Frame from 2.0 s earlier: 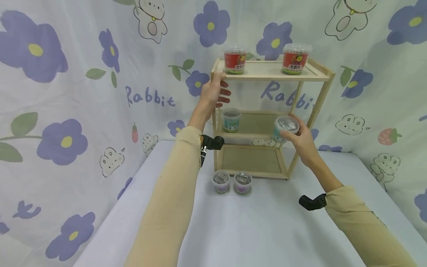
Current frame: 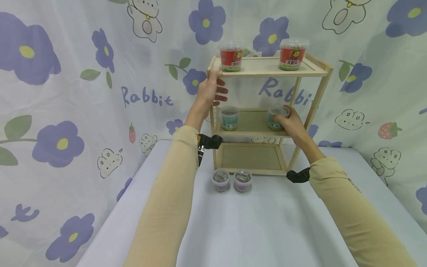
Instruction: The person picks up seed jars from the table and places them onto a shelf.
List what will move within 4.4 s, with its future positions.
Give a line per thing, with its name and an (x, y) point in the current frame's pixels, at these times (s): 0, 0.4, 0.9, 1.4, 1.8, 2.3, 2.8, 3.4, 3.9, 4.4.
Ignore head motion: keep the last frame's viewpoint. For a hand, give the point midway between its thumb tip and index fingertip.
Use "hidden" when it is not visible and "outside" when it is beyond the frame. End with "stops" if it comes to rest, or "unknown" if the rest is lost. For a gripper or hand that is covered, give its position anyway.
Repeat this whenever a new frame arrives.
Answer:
right hand: (274, 109) (276, 109) (283, 114) (286, 122) (286, 142) (266, 168) (246, 183) (240, 181) (238, 179) (235, 179)

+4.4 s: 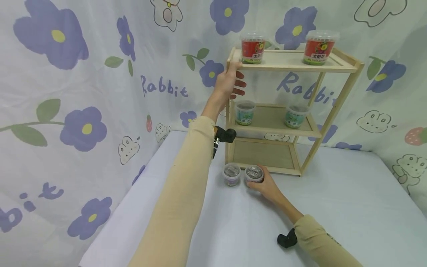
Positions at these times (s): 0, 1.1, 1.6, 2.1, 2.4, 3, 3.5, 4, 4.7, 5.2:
small seed jar with purple label: (254, 176) (253, 163) (247, 152) (242, 150) stops
right hand: (246, 175) (244, 162) (240, 150) (235, 149) (235, 149) (235, 150) (242, 153) (245, 163) (236, 174) (225, 172)

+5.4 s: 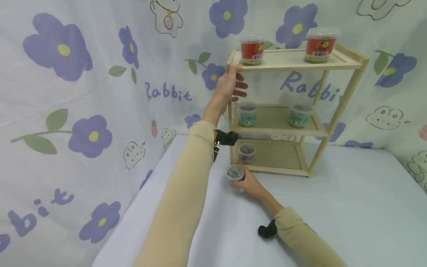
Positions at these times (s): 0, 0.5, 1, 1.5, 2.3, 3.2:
small seed jar with purple label: (235, 175) (235, 175) (252, 174) (273, 165) (288, 156) (289, 154)
right hand: (227, 174) (226, 174) (243, 174) (266, 163) (282, 155) (284, 153)

